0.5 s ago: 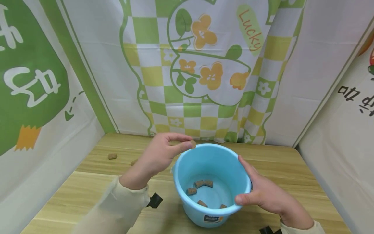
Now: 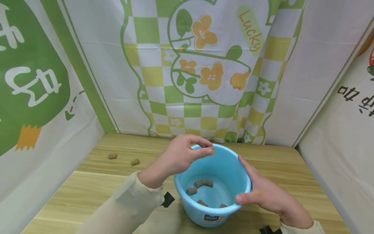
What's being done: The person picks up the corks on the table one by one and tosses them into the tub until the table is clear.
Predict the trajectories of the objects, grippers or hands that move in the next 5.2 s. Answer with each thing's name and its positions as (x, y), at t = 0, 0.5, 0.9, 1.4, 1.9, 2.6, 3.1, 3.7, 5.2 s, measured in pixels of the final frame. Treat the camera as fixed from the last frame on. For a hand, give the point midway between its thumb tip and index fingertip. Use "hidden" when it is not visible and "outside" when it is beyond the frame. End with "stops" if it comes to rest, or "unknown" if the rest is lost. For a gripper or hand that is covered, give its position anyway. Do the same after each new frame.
small brown cork: (212, 151) (220, 156) (217, 177) hidden hidden hidden hidden hidden hidden
left hand: (208, 149) (217, 154) (220, 150) (214, 148) (198, 142) (128, 121) (109, 134) (100, 158) (113, 153)

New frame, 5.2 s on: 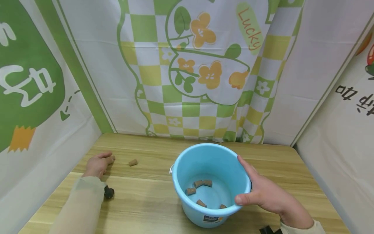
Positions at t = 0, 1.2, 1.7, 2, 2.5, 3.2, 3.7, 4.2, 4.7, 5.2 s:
small brown cork: (111, 157) (110, 157) (106, 154) (112, 141) (128, 122) (165, 123) (191, 141) (200, 150) (211, 160) (219, 165)
left hand: (110, 153) (107, 153) (103, 149) (109, 137) (125, 119) (160, 122) (185, 142) (196, 150) (207, 158) (214, 163)

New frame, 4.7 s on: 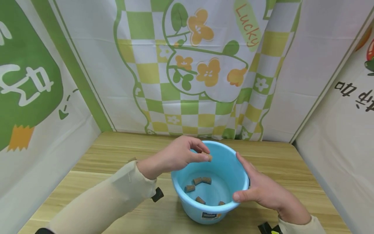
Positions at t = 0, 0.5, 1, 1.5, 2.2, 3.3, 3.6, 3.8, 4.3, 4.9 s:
small brown cork: (209, 158) (217, 162) (213, 197) hidden hidden hidden hidden hidden hidden hidden
left hand: (204, 156) (212, 161) (216, 150) (197, 140) (154, 133) (117, 152) (113, 157) (116, 156) (122, 154) (127, 153)

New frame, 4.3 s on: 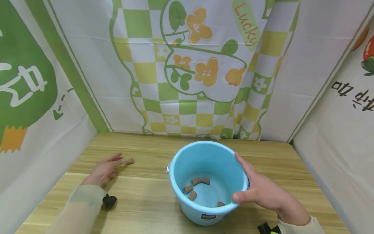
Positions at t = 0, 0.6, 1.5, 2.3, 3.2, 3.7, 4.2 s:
small brown cork: (130, 161) (130, 161) (131, 161) (137, 158) (154, 142) (181, 141) (204, 149)
left hand: (119, 155) (124, 154) (128, 157) (134, 154) (151, 139) (177, 140) (200, 148)

